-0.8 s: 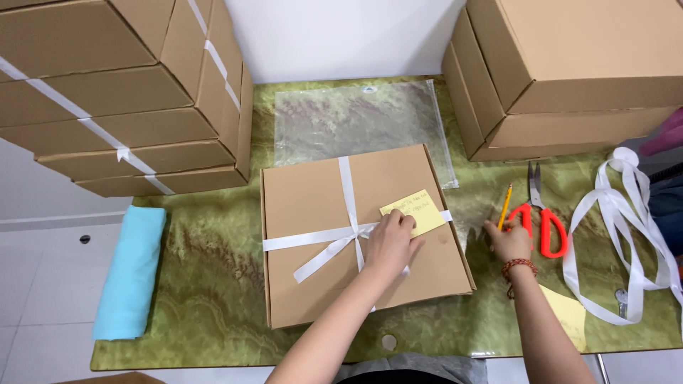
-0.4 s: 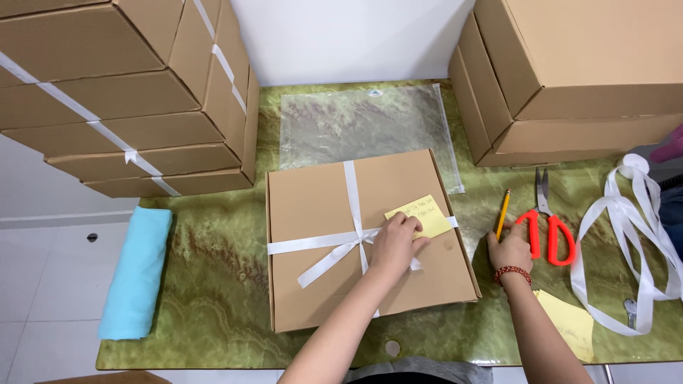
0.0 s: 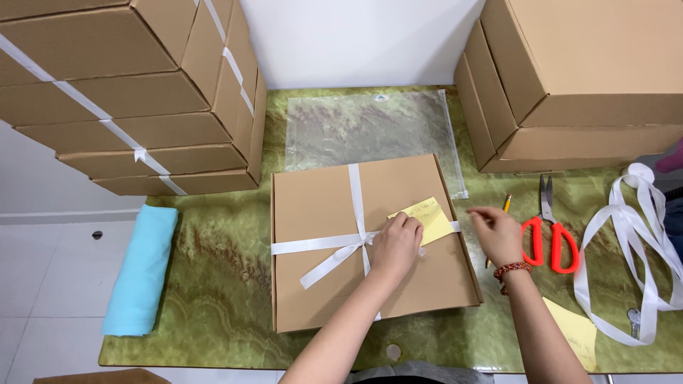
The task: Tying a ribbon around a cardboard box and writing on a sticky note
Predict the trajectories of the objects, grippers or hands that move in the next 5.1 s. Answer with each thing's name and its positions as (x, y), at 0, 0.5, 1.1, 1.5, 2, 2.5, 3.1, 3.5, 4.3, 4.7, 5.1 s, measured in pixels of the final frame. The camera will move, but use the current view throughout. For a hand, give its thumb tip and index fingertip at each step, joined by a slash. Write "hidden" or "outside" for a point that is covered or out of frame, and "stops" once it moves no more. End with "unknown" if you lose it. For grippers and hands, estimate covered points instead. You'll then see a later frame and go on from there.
yellow sticky note with handwriting: (426, 220) (428, 216) (413, 203) (361, 191) (298, 203) (287, 223) (314, 224) stops
yellow sticky note pad: (428, 223) (430, 220) (449, 203) (527, 208) (528, 218) stops
left hand: (419, 229)/(416, 231) (416, 222)/(411, 221) (405, 202)/(403, 209) (353, 200)/(353, 201) (293, 230)/(298, 210) (300, 244)/(303, 230) (277, 234)/(279, 223) (310, 244)/(312, 236) (311, 243)/(307, 225) (314, 235)/(296, 220) (311, 244)/(291, 224)
right hand: (475, 215)/(472, 210) (437, 213)/(443, 209) (469, 195)/(475, 197) (541, 214)/(539, 213) (493, 169)/(495, 166) (317, 207)/(319, 203) (333, 202)/(332, 197) (334, 207)/(333, 204) (323, 238)/(322, 214) (321, 236)/(324, 213) (338, 232)/(337, 213)

